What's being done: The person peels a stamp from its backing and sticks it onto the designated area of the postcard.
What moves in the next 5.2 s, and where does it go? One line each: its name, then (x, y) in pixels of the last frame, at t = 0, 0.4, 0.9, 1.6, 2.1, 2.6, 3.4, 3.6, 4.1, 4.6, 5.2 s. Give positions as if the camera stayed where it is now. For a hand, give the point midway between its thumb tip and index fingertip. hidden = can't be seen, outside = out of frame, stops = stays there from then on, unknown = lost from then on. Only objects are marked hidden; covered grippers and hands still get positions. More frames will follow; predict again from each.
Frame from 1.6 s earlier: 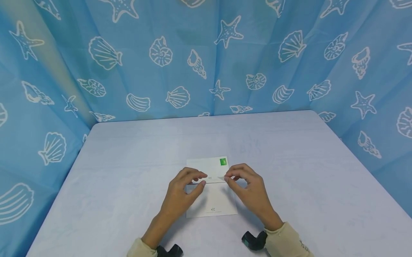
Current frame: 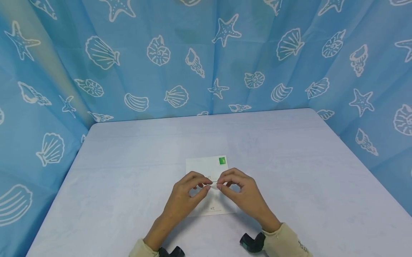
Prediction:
translucent stamp backing: hidden hidden hidden hidden hidden hidden (219, 177) (222, 176) (235, 168) (243, 166) hidden
right hand: (219, 183) (221, 179) (217, 185) (217, 185) (217, 185) (219, 183) (227, 177) (229, 176) (241, 168) (248, 167) (245, 172)

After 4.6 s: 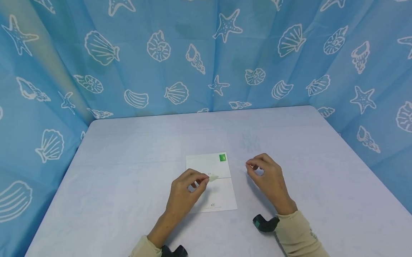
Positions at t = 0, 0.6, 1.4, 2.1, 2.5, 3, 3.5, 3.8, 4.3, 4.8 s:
green postage stamp: (214, 177) (214, 177) (218, 181) (220, 183) (221, 181) stops
left hand: (211, 178) (212, 178) (214, 182) (216, 181) (212, 180) (208, 179) (203, 184) (202, 185) (200, 186) (197, 187)
right hand: (249, 164) (245, 169) (226, 178) (226, 179) (227, 178) stops

